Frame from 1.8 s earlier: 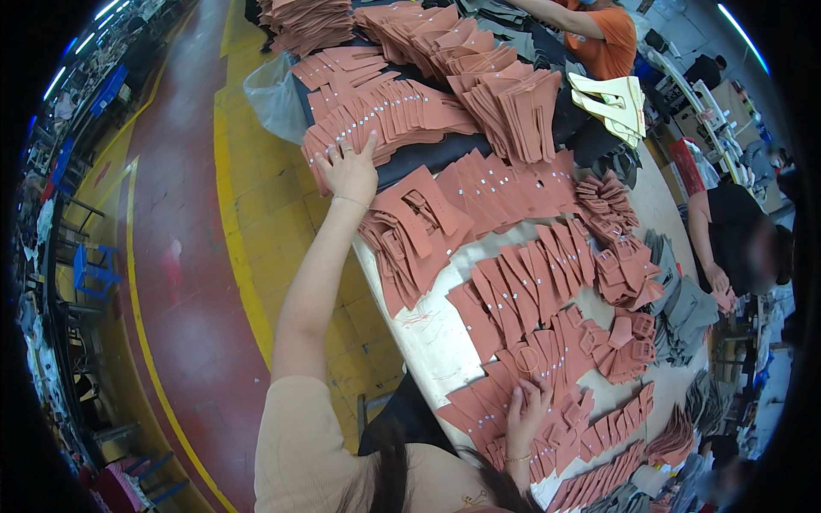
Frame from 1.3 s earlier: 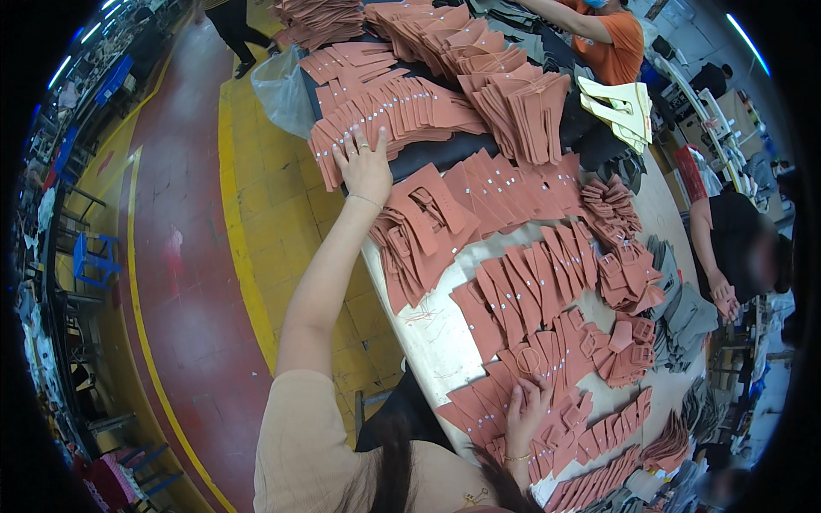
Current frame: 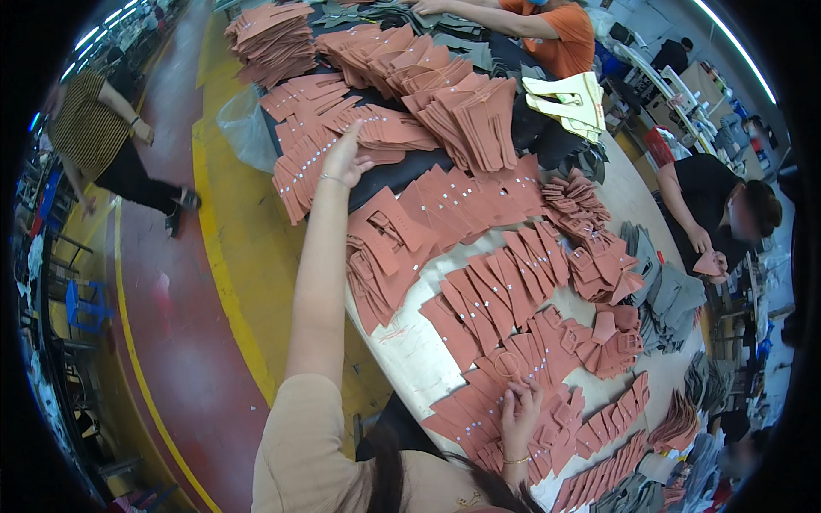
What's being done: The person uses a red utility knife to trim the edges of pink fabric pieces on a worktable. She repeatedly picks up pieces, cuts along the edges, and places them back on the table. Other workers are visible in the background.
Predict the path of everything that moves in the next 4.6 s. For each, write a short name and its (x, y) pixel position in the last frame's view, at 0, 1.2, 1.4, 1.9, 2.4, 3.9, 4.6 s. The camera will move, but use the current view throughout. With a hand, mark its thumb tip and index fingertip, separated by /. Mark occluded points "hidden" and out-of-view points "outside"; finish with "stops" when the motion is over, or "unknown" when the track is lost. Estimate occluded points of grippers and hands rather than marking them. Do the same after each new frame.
fanned stack of pink strap pieces: (378, 132) (363, 104) (450, 199) (520, 497) (519, 487) (544, 458) (544, 458)
left hand: (359, 119)/(357, 130) (373, 45)/(346, 32) (406, 197)/(413, 129) (512, 504)/(536, 485) (532, 487)/(539, 476) (532, 430)/(535, 404) (533, 432)/(542, 409)
right hand: (509, 393)/(509, 387) (515, 419)/(519, 411) (550, 443)/(570, 429) outside/(510, 496) (516, 499)/(516, 480) (553, 498)/(563, 494) (583, 511)/(586, 507)

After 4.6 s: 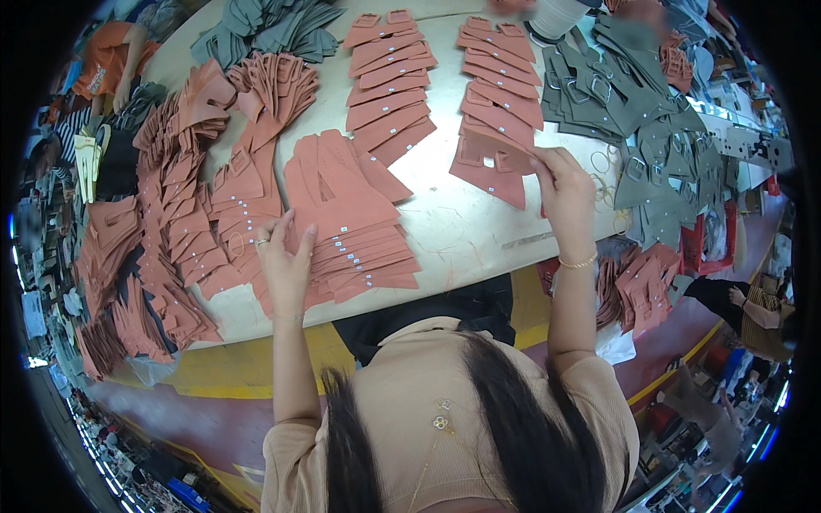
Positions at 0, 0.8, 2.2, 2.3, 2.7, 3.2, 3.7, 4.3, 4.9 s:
pink double-buckle piece: (493, 164) (459, 240) (459, 240) (459, 240) (459, 240) hidden hidden hidden hidden
pink double-buckle piece: (490, 183) (482, 162) (474, 222) (475, 221) (462, 225) (478, 224) (478, 224) (478, 224) hidden
curved pink strap piece: hidden hidden (336, 189) (336, 189) (336, 189) (311, 194) (195, 225) (184, 218) (216, 186)
pink two-strap piece: hidden hidden hidden hidden hidden hidden (335, 196) (334, 238) (466, 233)
left hand: (312, 230)/(291, 212) (314, 231)/(292, 213) (310, 220)/(297, 223) (311, 218)/(297, 220) (312, 221)/(295, 221) (274, 193)/(265, 183) (167, 245)/(151, 234) (158, 251)/(138, 245) (183, 220)/(157, 207)
right hand: (533, 164)/(532, 154) (468, 168)/(476, 151) (500, 228)/(506, 219) (503, 233)/(515, 220) (466, 213)/(476, 191) (400, 206)/(403, 189) (372, 213)/(379, 182) (373, 238)/(380, 221) (498, 240)/(511, 229)

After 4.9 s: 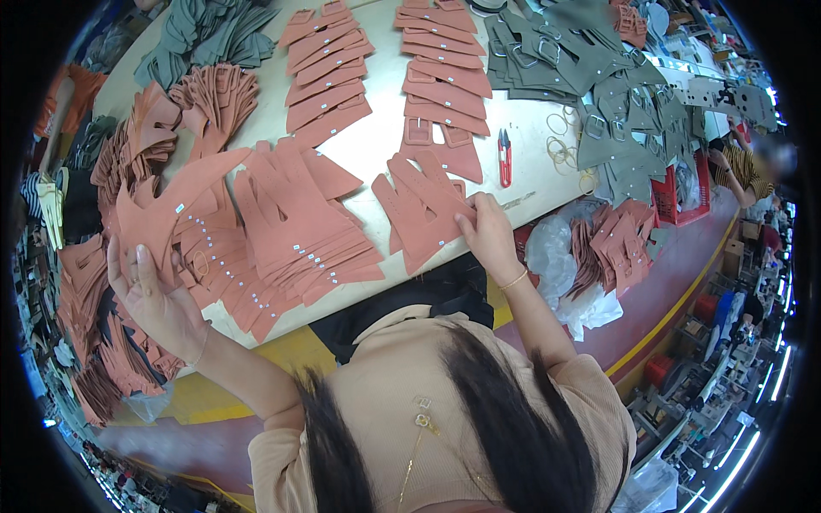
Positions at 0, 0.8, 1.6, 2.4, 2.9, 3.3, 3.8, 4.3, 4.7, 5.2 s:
curved pink strap piece: (164, 209) (169, 214) (179, 223) (191, 229) (190, 238) (190, 248) (159, 234) (170, 241) (172, 235) (186, 208)
pink double-buckle piece: (446, 118) (447, 118) (381, 81) (325, 114) (327, 109) (312, 102) (456, 79) (422, 136) (414, 138) (392, 175)
left hand: (140, 249)/(115, 241) (147, 256)/(123, 247) (159, 259)/(132, 247) (173, 266)/(145, 252) (174, 275)/(148, 263) (147, 279)/(135, 266) (144, 275)/(122, 264) (149, 283)/(126, 271) (150, 273)/(126, 260) (150, 249)/(115, 226)
right hand: (461, 217)/(472, 204) (483, 135)/(498, 137) (421, 83)/(435, 67) (354, 112)/(369, 115) (348, 124)/(368, 107) (295, 89)/(321, 94) (434, 51)/(441, 52) (445, 130)/(465, 121) (443, 122)/(457, 117) (442, 159)/(441, 130)

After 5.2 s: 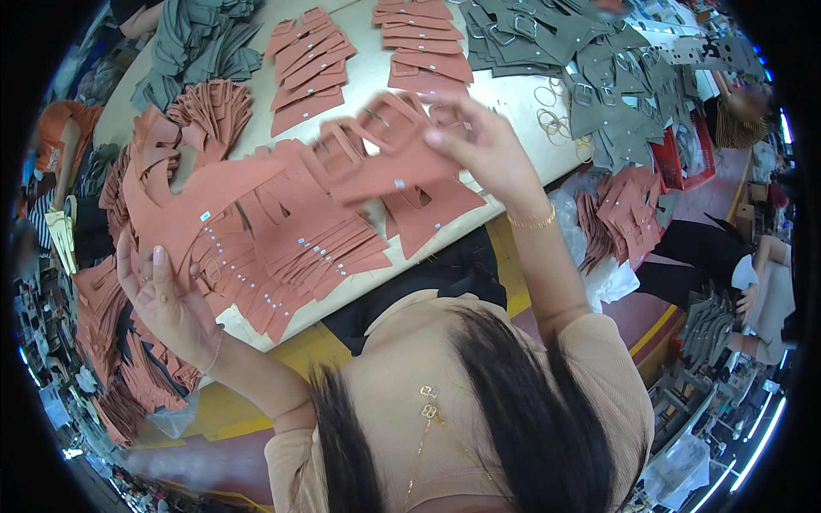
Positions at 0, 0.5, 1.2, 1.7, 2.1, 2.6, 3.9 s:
curved pink strap piece: (190, 209) (424, 196) stops
pink double-buckle piece: (438, 133) (438, 133) (426, 134) (427, 128) (430, 116) stops
pink double-buckle piece: (427, 81) (427, 81) (427, 81) (427, 81) (427, 81) (427, 81) (317, 53)
left hand: (158, 249)/(124, 233) (411, 234)/(382, 203) (373, 260)/(370, 252) (285, 253)/(262, 251) (283, 255)/(261, 253) (269, 257)/(260, 258) (275, 249)/(269, 253)
right hand: (429, 138)/(426, 112) (461, 189)/(456, 181) (477, 150)/(475, 143) (467, 128)/(465, 121) (477, 103)/(477, 102) (464, 72)/(468, 73) (345, 52)/(360, 51)

